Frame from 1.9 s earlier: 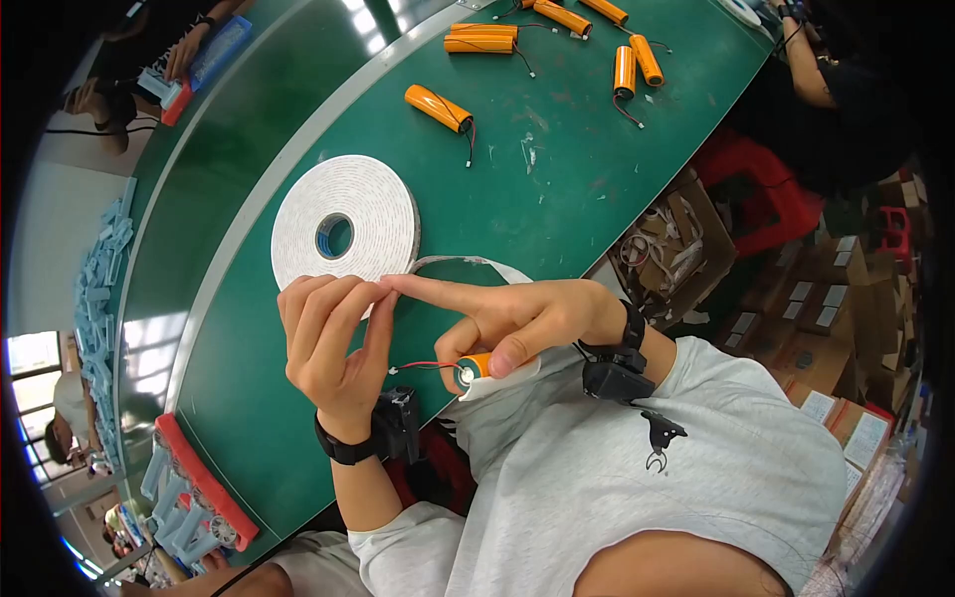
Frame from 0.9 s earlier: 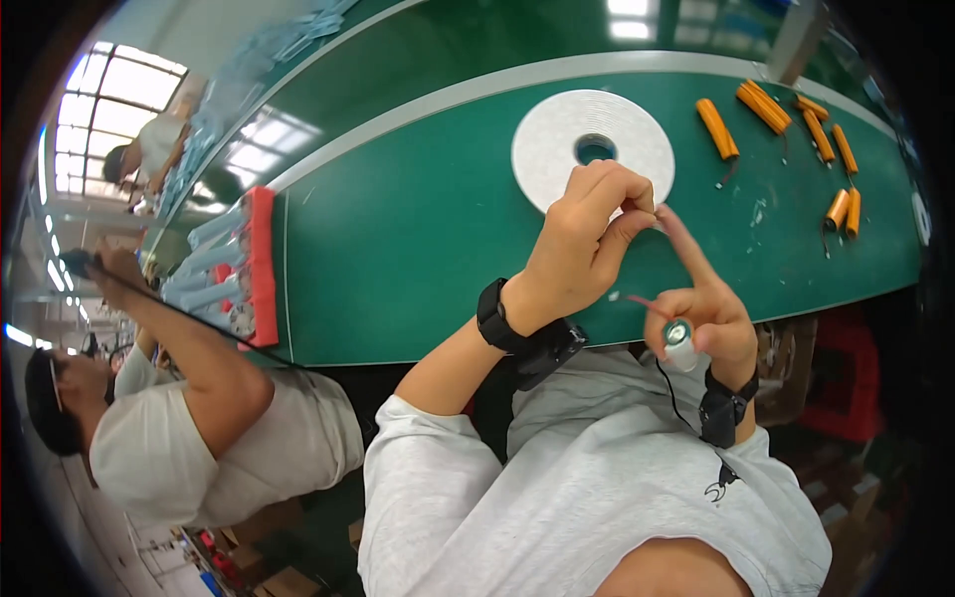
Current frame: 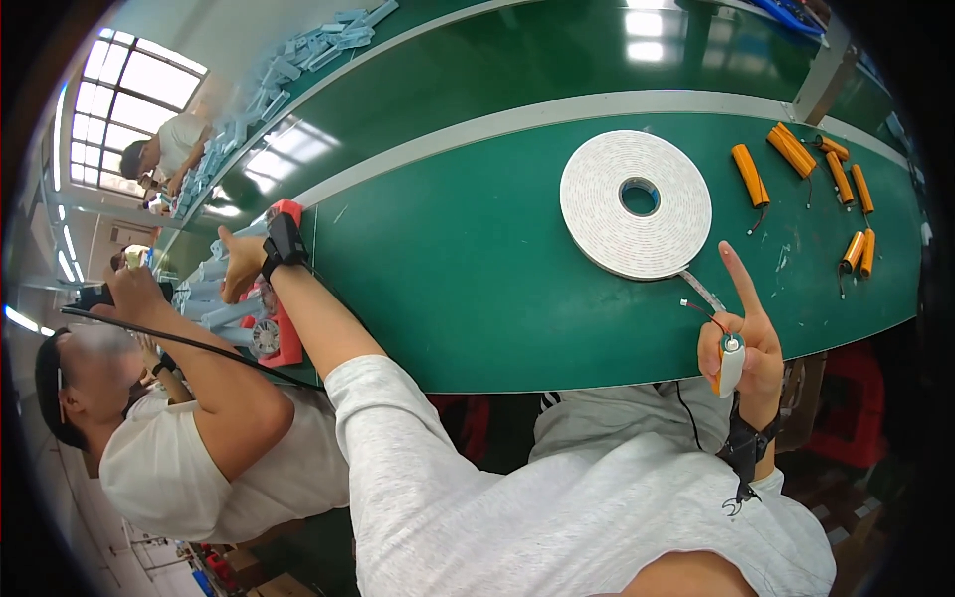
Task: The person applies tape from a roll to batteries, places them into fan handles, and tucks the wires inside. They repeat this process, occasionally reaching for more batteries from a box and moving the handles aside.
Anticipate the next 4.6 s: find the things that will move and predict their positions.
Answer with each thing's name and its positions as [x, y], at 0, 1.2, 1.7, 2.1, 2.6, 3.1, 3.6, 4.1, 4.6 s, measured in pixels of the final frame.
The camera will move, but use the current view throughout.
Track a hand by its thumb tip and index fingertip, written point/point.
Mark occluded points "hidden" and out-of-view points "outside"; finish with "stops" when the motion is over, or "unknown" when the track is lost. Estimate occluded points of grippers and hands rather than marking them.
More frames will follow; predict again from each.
orange battery with wire: [728, 364] [818, 228] [815, 238] [777, 265] [703, 229] [654, 230] [642, 250] [639, 230] [650, 56]
orange battery with wire: [749, 175] [749, 175] [749, 175] [749, 175] [749, 175] [749, 175] [749, 175] [749, 175] [778, 113]
light blue handheld fan body: hidden [547, 190] [616, 211] [652, 214] [643, 227] [641, 221] [649, 256] [662, 227] [750, 60]
light blue handheld fan body: hidden [534, 240] [560, 235] stops
left hand: [228, 220]/[199, 268] [568, 282]/[577, 216] [586, 214]/[617, 146] [602, 214]/[626, 205] [595, 220]/[605, 215] [611, 207]/[610, 195] [589, 190]/[585, 184] [588, 232]/[617, 166] [608, 61]/[611, 22]
right hand: [753, 353]/[726, 249] [813, 247]/[779, 213] [828, 245]/[811, 183] [776, 276]/[778, 227] [697, 235]/[700, 199] [648, 252]/[654, 228] [624, 227]/[626, 219] [636, 230]/[633, 190] [819, 121]/[817, 113]

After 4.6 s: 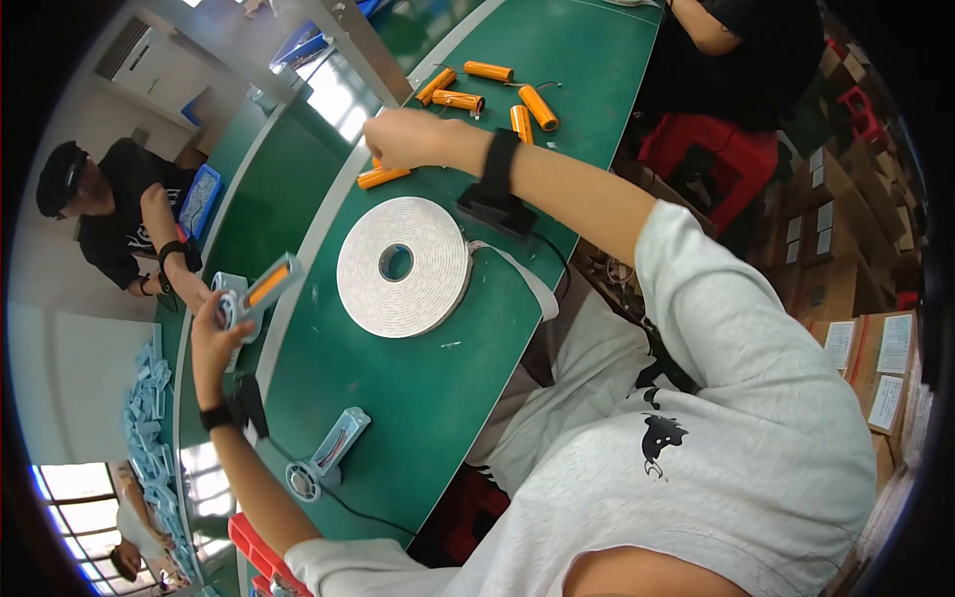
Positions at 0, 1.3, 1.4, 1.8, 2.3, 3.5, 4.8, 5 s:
white foam tape roll: [403, 266] [403, 266] [403, 266] [403, 263] [302, 288] [338, 283] [412, 299] [412, 299]
orange battery with wire: [384, 175] [495, 263] [490, 276] [546, 228] [592, 360] [426, 186] [349, 549] [362, 551]
light blue handheld fan body: [254, 296] [347, 136] [347, 136] [347, 136] [347, 136] hidden hidden hidden
light blue handheld fan body: [328, 452] [328, 452] [328, 452] [328, 452] [328, 452] [328, 452] [374, 512] [373, 515]
light blue handheld fan body: hidden [296, 416] [330, 412] stops
left hand: [252, 328]/[232, 293] [293, 449]/[269, 397] [306, 430]/[266, 373] [464, 310]/[422, 259] [401, 326]/[321, 287] [423, 336]/[342, 311] [377, 509]/[368, 513] [377, 505]/[369, 511]
right hand: [390, 157]/[385, 150] [478, 274]/[458, 259] [479, 280]/[462, 270] [517, 242]/[521, 235] [592, 384]/[579, 359] [431, 140]/[394, 141] [393, 507]/[369, 511] [404, 501]/[386, 508]

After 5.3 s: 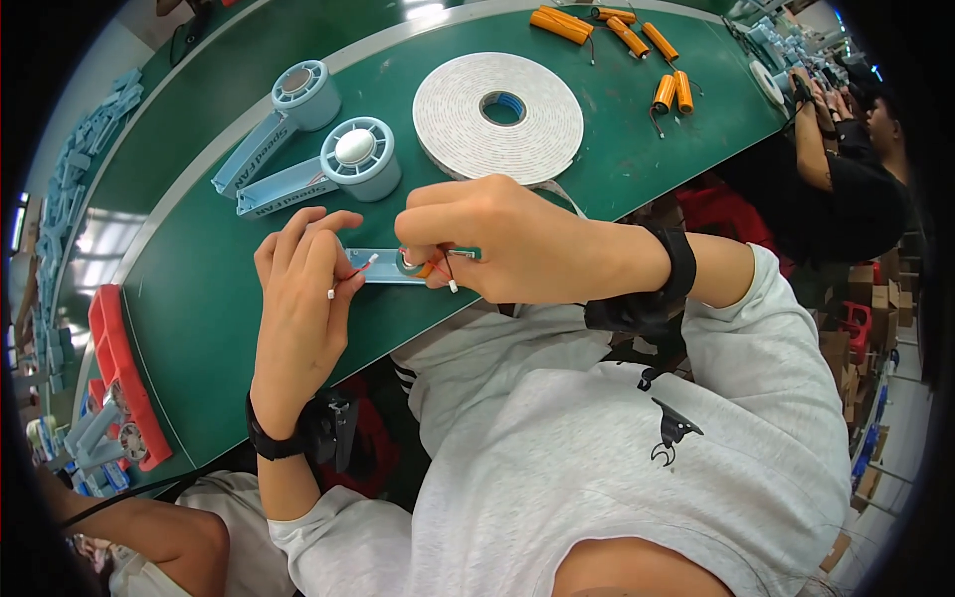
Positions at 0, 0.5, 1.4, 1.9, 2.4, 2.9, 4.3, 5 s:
white foam tape roll: [498, 118] [498, 118] [498, 118] [494, 95] [466, 23] [456, 10] [497, 112] [497, 112]
orange battery with wire: [418, 264] [449, 257] outside outside outside outside hidden hidden
orange battery with wire: [558, 28] [558, 28] [545, 16] [563, 34] [640, 129] [608, 22] [679, 101] [575, 181]
light blue handheld fan body: [376, 266] [384, 258] outside outside outside outside outside hidden
light blue handheld fan body: [325, 170] [325, 170] [325, 170] [325, 170] [325, 170] [325, 170] [339, 171] [411, 206]
left hand: [348, 274]/[341, 272] [333, 274]/[312, 259] outside [565, 161]/[575, 71] [595, 108]/outside [592, 93]/outside [410, 179]/[393, 113] [426, 217]/[436, 171]
right hand: [439, 267]/[428, 258] [408, 276]/[384, 267] [608, 26]/[605, 22] [612, 56]/[616, 47] [694, 126]/[674, 103] [730, 17]/[698, 3] [720, 100]/[723, 65] [589, 186]/[603, 144]

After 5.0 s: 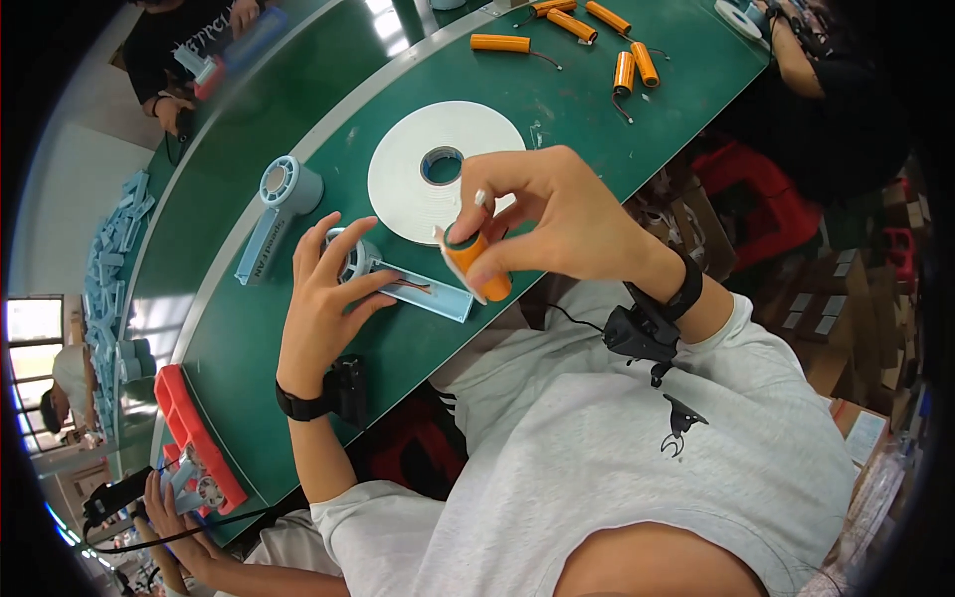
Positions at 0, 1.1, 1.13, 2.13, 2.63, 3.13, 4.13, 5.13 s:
white foam tape roll: [443, 169] [443, 169] [443, 169] [497, 139] [432, 137] [463, 149] [293, 108] [604, 176]
orange battery with wire: [477, 263] [415, 279] [416, 279] outside hidden hidden hidden hidden
orange battery with wire: [500, 43] [500, 43] [500, 43] [500, 43] [500, 43] hidden hidden [588, 76]
light blue handheld fan body: [394, 279] [387, 275] [392, 275] [407, 10] stops
left hand: [391, 302]/[385, 265] [371, 288]/[350, 245] [373, 286]/[354, 242] [478, 190]/[491, 122] [497, 177]/[389, 115] [539, 236]/[449, 166] [411, 128]/[306, 88] [678, 225]/[643, 156]
right hand: [477, 275]/[478, 233] [417, 270]/[386, 253] [416, 267]/[386, 250] [638, 135]/[630, 134] [533, 127]/[521, 123] [622, 176]/[581, 146] [498, 74]/[494, 62] [622, 60]/[608, 53]

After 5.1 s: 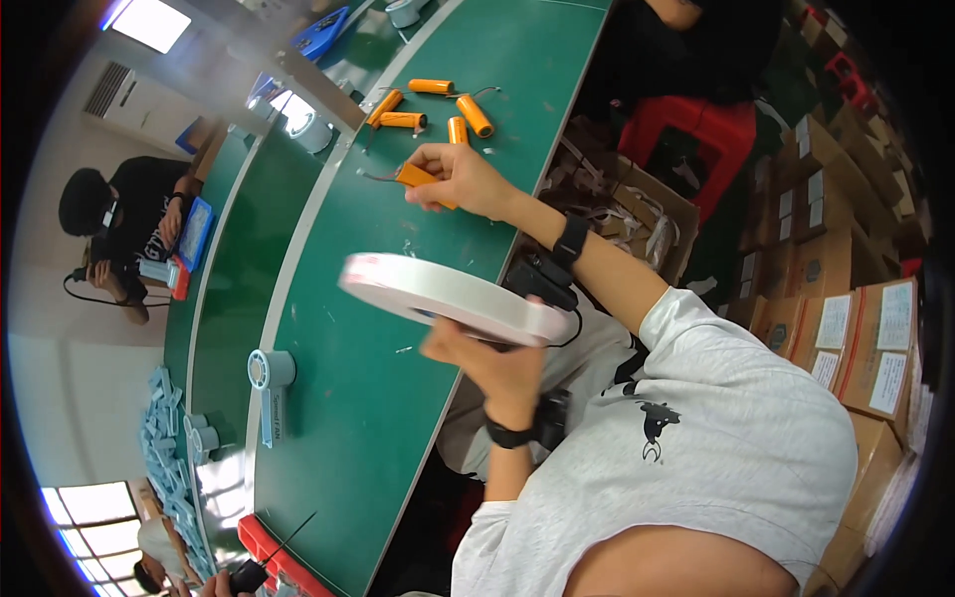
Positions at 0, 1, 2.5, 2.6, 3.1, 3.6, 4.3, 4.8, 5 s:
white foam tape roll: [448, 298] [294, 300] [352, 281] stops
orange battery with wire: [425, 184] [309, 223] [364, 347] [356, 365] [338, 377] [343, 404] [351, 402] [346, 430] [324, 447]
light blue handheld fan body: [272, 390] [272, 390] [272, 390] [316, 434] [329, 423] [331, 418] [335, 416] [322, 442] [310, 449]
left hand: [523, 309]/[434, 297] [350, 317]/[287, 302] [324, 448]/[279, 406] [323, 446]/[280, 402] [332, 432]/[321, 412] [334, 424]/[328, 420] [320, 410]/[316, 412] [303, 436]/[299, 437] [296, 439]/[299, 438]
right hand: [404, 192]/[399, 185] [278, 224]/[272, 219] [347, 379]/[307, 339] [347, 398]/[306, 363] [334, 395]/[306, 387] [342, 416]/[324, 413] [358, 404]/[348, 402] [346, 430]/[339, 425] [320, 438]/[314, 437]

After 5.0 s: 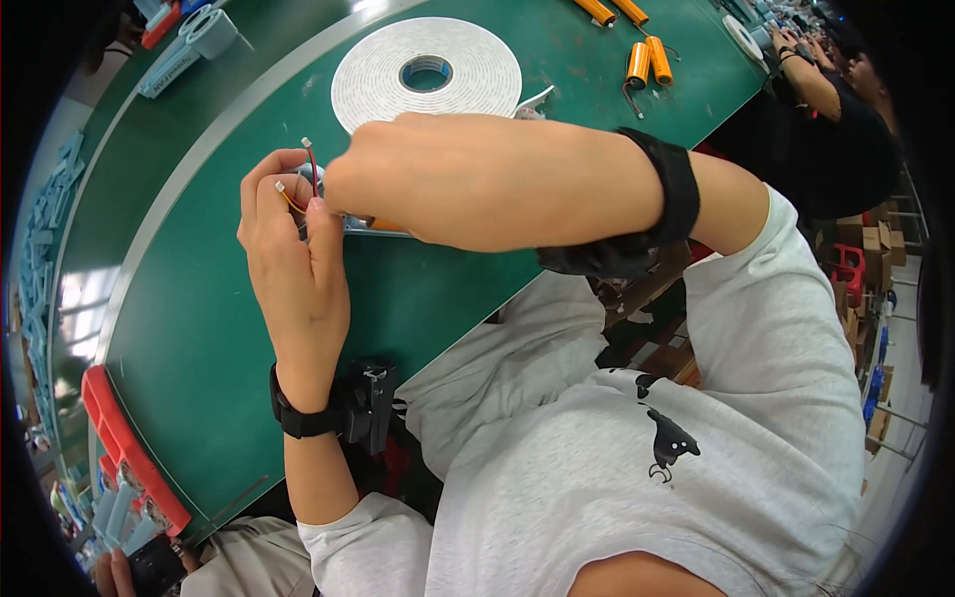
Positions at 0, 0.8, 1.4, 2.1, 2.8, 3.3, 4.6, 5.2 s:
white foam tape roll: [427, 79] [427, 79] [427, 79] [427, 79] [413, 63] [398, 43] [297, 82] [403, 118]
orange battery with wire: [385, 225] [439, 85] outside outside outside hidden hidden hidden
orange battery with wire: [637, 64] [637, 64] [637, 64] [640, 66] [558, 103] [512, 76] [421, 33] outside
light blue handheld fan body: [352, 218] [389, 91] outside outside outside hidden hidden hidden
pair of light blue fan bodies: [189, 48] [189, 48] outside outside [242, 183] stops
left hand: [317, 193]/[315, 198] [333, 112]/[333, 34] [294, 9]/outside [302, 17]/[255, 31] [479, 109]/[486, 27] [466, 74]/[442, 24] [427, 129]/[359, 50] [513, 164]/[460, 128]
right hand: [387, 206]/[386, 198] [451, 143]/[412, 91] outside [689, 55]/[677, 39] [593, 118]/[605, 114] [547, 76]/[558, 75] outside outside

